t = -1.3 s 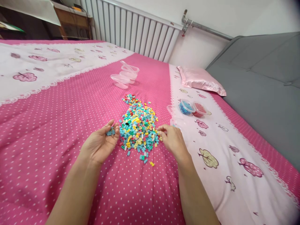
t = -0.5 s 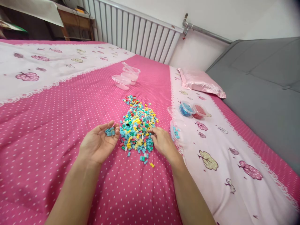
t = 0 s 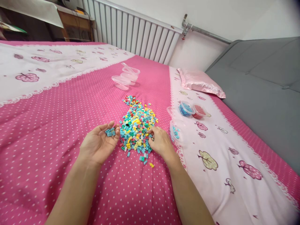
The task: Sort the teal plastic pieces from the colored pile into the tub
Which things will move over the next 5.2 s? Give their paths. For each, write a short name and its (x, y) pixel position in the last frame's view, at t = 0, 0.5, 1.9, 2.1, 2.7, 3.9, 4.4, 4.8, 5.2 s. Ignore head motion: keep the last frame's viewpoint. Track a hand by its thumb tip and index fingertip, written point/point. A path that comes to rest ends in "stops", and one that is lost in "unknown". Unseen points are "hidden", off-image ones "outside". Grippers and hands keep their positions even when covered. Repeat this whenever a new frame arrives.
first handful of teal pieces: (111, 133) (110, 132) (138, 141) (136, 141) (137, 143) (138, 145) (158, 131) (191, 127) (176, 133)
left hand: (109, 128)/(111, 123) (108, 128)/(111, 123) (133, 133)/(143, 129) (132, 133)/(140, 130) (133, 133)/(141, 130) (131, 131)/(141, 124) (100, 125)/(111, 115) (116, 122)/(116, 120) (127, 130)/(131, 124)
right hand: (152, 138)/(148, 133) (153, 138)/(150, 133) (145, 137)/(138, 134) (144, 141)/(135, 137) (143, 144)/(137, 143) (144, 134)/(137, 131) (171, 122)/(164, 122) (213, 117)/(192, 113) (195, 115)/(184, 109)

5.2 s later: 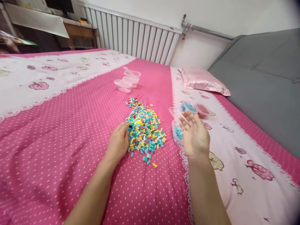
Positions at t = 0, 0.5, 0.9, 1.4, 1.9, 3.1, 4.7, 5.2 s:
pile of multicolored plastic pieces: (144, 129) (144, 129) (144, 129) (144, 129) (144, 129) (142, 136) (143, 126) (141, 130)
small black piece: (130, 127) (130, 127) (128, 130) (121, 125) (113, 126) (108, 125) stops
left hand: (130, 131)/(134, 125) (131, 132)/(135, 127) (129, 131)/(133, 129) (119, 126)/(123, 124) (117, 126)/(116, 121) (140, 160)/(126, 134) (152, 146)/(147, 121) (123, 121)/(123, 115)
right hand: (196, 114)/(185, 109) (156, 139)/(157, 131) (154, 140)/(156, 132) (149, 137)/(146, 123) (150, 143)/(156, 129) (158, 135)/(153, 121) (153, 123)/(148, 116) unknown

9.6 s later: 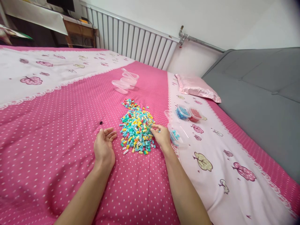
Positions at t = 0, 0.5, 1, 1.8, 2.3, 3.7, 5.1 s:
second handful of teal pieces: (158, 129) (157, 130) (159, 129) (162, 130) (164, 131) hidden hidden
left hand: (102, 129)/(110, 129) (102, 129)/(111, 130) (103, 129)/(110, 130) (105, 129)/(110, 130) (106, 130)/(110, 130) (108, 130)/(111, 130) (136, 136)/(134, 126)
right hand: (151, 128)/(151, 126) (150, 127)/(151, 128) (162, 124)/(160, 123) (153, 136)/(154, 137) (165, 132)/(164, 131) (171, 138)/(181, 125) (142, 135)/(144, 122)

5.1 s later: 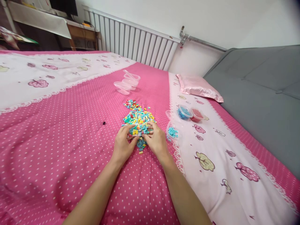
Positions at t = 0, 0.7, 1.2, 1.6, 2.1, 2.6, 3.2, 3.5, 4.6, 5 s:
left hand: (138, 135)/(136, 126) (137, 135)/(137, 121) (136, 138)/(130, 124) (144, 145)/(137, 125) stops
right hand: (144, 135)/(146, 123) (157, 135)/(153, 121) (152, 138)/(150, 124) (151, 138)/(148, 124) (149, 134)/(144, 123) (149, 134)/(146, 123) (150, 135)/(146, 126) (149, 134)/(146, 129) (152, 129)/(149, 124) (151, 128)/(150, 125)

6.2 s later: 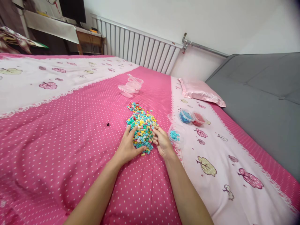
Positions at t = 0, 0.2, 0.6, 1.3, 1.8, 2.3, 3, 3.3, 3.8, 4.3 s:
third handful of teal pieces: hidden hidden (158, 133) (156, 136) (157, 133) (155, 134) (153, 135) (153, 135) (156, 132) (165, 132)
right hand: (152, 129)/(154, 129) (153, 128)/(155, 129) (159, 130)/(157, 128) (150, 138)/(151, 137) (154, 129)/(154, 129) (152, 129)/(149, 127) (148, 134)/(145, 130) (148, 134)/(145, 131) (150, 130)/(151, 129) (169, 127)/(167, 123)

